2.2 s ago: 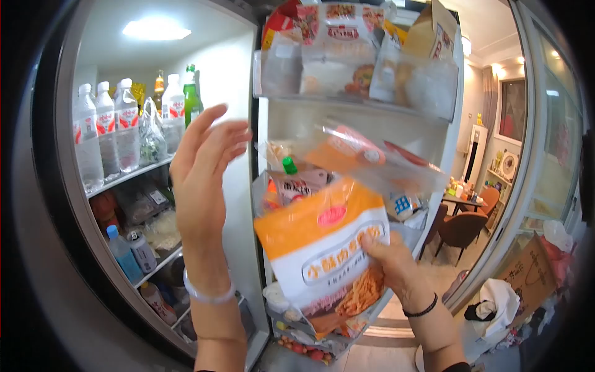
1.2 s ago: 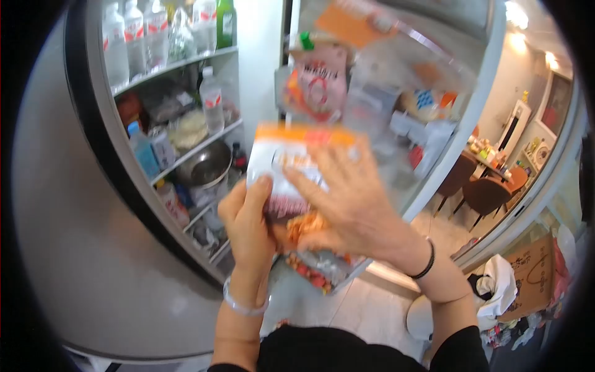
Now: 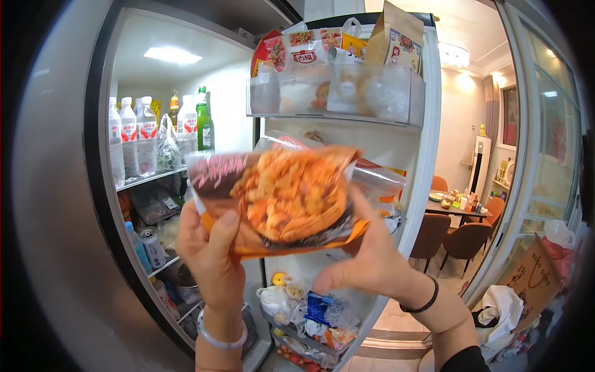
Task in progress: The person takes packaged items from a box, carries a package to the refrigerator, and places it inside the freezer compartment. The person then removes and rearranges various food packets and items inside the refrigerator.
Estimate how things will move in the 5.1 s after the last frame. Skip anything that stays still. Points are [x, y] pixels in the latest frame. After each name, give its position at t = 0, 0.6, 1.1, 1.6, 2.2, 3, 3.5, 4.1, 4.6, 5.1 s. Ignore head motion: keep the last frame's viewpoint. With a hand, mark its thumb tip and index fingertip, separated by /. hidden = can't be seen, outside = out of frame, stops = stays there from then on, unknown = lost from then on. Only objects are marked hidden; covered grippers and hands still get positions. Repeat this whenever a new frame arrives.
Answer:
orange and white coating mix pouch: [277, 200] [328, 16] [329, 49] [320, 72] [314, 73] [312, 78] [312, 78] hidden hidden hidden
left hand: [229, 213]/[221, 193] [274, 73]/[281, 60] [258, 73]/[265, 64] [263, 55]/[271, 53] [242, 80]/[251, 75] [264, 64]/[257, 64] [268, 62]/[260, 64] [213, 285]/[214, 278] outside outside
right hand: [313, 281]/[316, 182] [328, 19]/[336, 19] [310, 37]/[323, 43] [301, 47]/[317, 48] [302, 49]/[307, 36] [379, 98]/[374, 88] [410, 102]/[402, 81] [429, 243]/[426, 237] [366, 360]/[366, 359] outside

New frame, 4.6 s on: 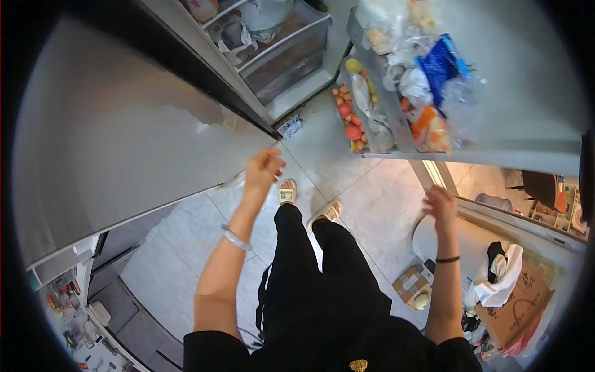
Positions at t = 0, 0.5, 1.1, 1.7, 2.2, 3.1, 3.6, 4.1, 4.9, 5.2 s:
blue and white milk pouch: [291, 126] [291, 126] [294, 123] [312, 164] [352, 153] [346, 83] [346, 25] [331, 47] [473, 130] [466, 176]
left hand: [278, 160]/[280, 154] [288, 147]/[286, 140] [286, 130]/[284, 123] [321, 184]/[321, 182] [311, 140]/[306, 125] [339, 88]/[346, 70] [338, 55]/[350, 52] [323, 82]/[335, 75] [459, 139]/[455, 144] [467, 63]/[461, 54]
right hand: [434, 191]/[431, 186] [323, 204]/[321, 205] [324, 187]/[322, 189] [328, 163]/[321, 166] [368, 130]/[352, 125] [366, 68]/[353, 67] [378, 37]/[371, 32] [354, 85]/[350, 92] [470, 146]/[458, 129] [462, 184]/[456, 171]

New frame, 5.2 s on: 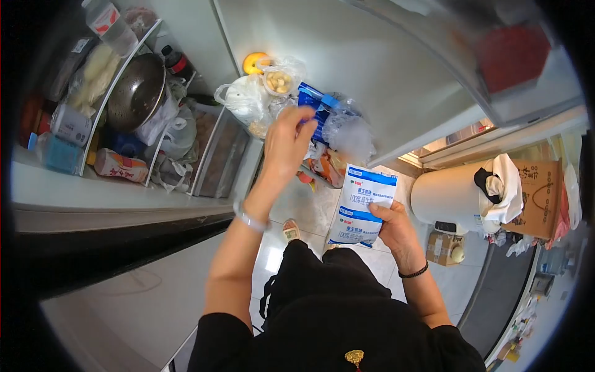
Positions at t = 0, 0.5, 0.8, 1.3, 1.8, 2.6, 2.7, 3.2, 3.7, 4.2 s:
blue and white milk pouch: [363, 207] [385, 210] [389, 211] [384, 209] [376, 232] [387, 221] [384, 222] [385, 224] [381, 224] [379, 226]
crumpled clear plastic bag: [349, 133] [357, 139] [338, 130] [335, 153] [377, 231] [376, 238] stops
dark blue bag with binder clip: [316, 107] [316, 107] [316, 107] [316, 107] [316, 107] [319, 141] [314, 125] [319, 104] [323, 119] [323, 119]
orange noodle packet: [327, 167] [327, 167] [327, 167] [327, 167] [327, 167] [327, 167] [327, 167] [327, 167] [327, 176] [317, 155]
left hand: [317, 124]/[311, 115] [352, 141]/[359, 109] [321, 136]/[327, 126] [319, 158]/[328, 134] [364, 222]/[378, 202] [310, 133]/[307, 123] [305, 114]/[298, 109] [317, 85]/[322, 71] [319, 171]/[328, 164] [318, 146]/[316, 144]
right hand: [372, 205]/[365, 195] [386, 216]/[384, 207] [391, 213]/[388, 205] [392, 208]/[386, 198] [385, 240]/[382, 223] [388, 239]/[388, 221] [387, 239]/[386, 223] [387, 243]/[385, 229] stops

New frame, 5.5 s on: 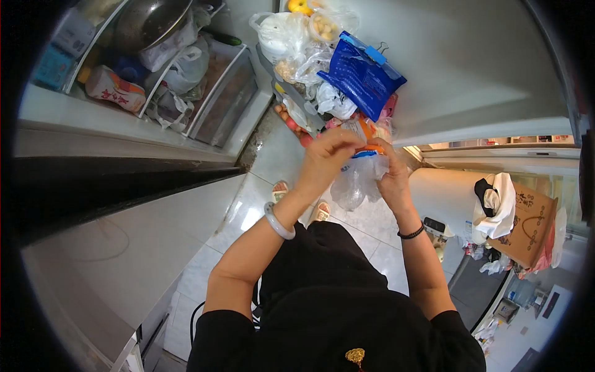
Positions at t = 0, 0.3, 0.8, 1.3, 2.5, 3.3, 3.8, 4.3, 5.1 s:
blue and white milk pouch: [358, 166] [349, 165] [370, 180] [357, 180] [371, 201] [353, 170] [352, 173] [333, 182] [328, 4]
crumpled clear plastic bag: [358, 182] [366, 176] [395, 182] [375, 189] [390, 189] [361, 134] [361, 140] [342, 157] outside
orange noodle packet: [363, 135] [358, 133] [363, 137] [366, 147] [331, 164] [279, 203] [288, 184] [298, 180] [305, 187]
left hand: [354, 154]/[363, 147] [331, 126]/[342, 115] [326, 112]/[340, 102] [366, 128]/[347, 138] [339, 141]/[343, 122] [280, 216]/[286, 168] [283, 198]/[291, 160] [310, 180]/[313, 158] [319, 182]/[319, 167]
right hand: [372, 174]/[371, 139] [376, 165]/[375, 142] [394, 166]/[394, 159] [379, 173]/[378, 154] [392, 181]/[389, 168] [358, 137]/[355, 118] [354, 145]/[348, 129] [338, 152]/[329, 137] outside

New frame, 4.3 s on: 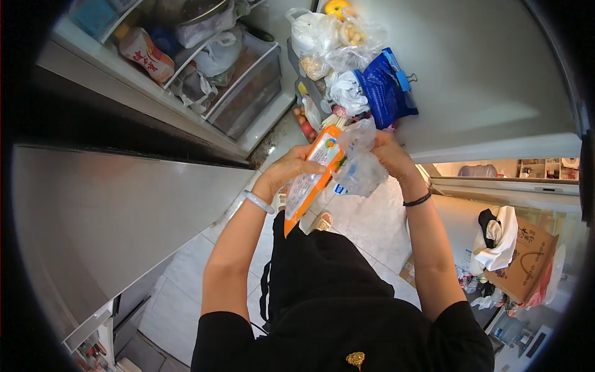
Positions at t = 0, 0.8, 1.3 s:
blue and white milk pouch: [348, 181] [369, 9] [341, 19]
crumpled clear plastic bag: [360, 158] outside [358, 18]
right hand: [357, 153]/[350, 138] outside [376, 13]/[387, 1]

